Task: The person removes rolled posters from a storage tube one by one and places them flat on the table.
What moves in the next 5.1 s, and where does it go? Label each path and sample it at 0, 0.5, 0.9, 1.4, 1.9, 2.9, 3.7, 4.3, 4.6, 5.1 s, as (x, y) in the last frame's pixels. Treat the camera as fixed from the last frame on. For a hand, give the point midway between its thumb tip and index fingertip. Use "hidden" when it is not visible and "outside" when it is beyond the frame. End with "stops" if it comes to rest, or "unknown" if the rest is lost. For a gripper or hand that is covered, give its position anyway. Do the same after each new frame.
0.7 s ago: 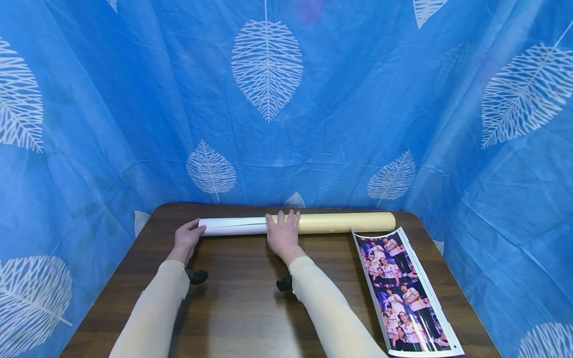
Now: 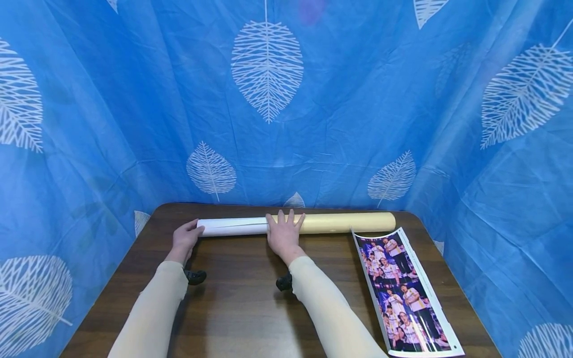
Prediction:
white-backed poster with two team photos: (233, 227) (232, 227) (231, 228) (231, 228) (229, 228) (224, 226) hidden hidden (214, 229) (211, 225)

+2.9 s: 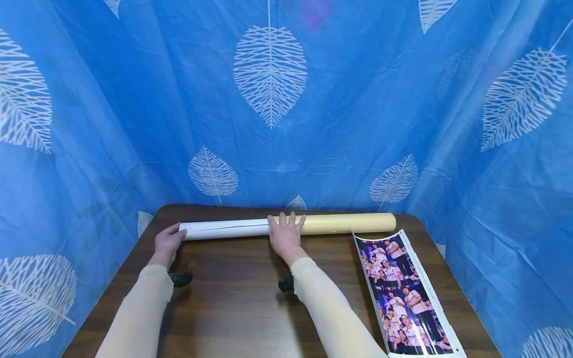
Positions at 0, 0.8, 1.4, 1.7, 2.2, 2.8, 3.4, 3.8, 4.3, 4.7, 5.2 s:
white-backed poster with two team photos: (225, 230) hidden hidden (215, 233) (212, 229) (208, 225) (199, 215) (204, 206) (234, 214) (266, 228) (283, 253)
right hand: (270, 224) (270, 225) (270, 225) (270, 226) (270, 224) (269, 224) (268, 222) (280, 205) (293, 199) (291, 223) (295, 241)

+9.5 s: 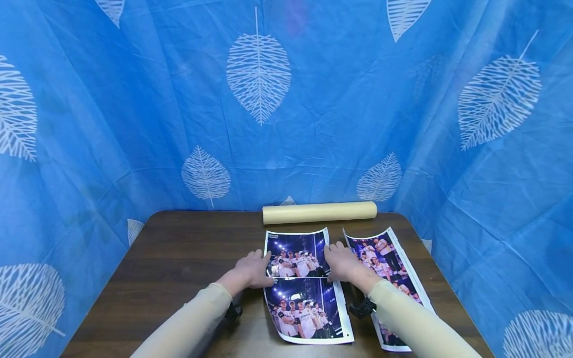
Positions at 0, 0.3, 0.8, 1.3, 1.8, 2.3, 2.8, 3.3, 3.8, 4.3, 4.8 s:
left hand: (273, 268) (274, 270) (276, 271) (281, 265) (282, 265) (285, 282) (284, 297) (284, 299) (284, 299) (286, 297) (284, 280)
right hand: (329, 265) (329, 265) (329, 269) (327, 260) (324, 270) (323, 277) (324, 293) (326, 298) (327, 298) (327, 298) (326, 283)

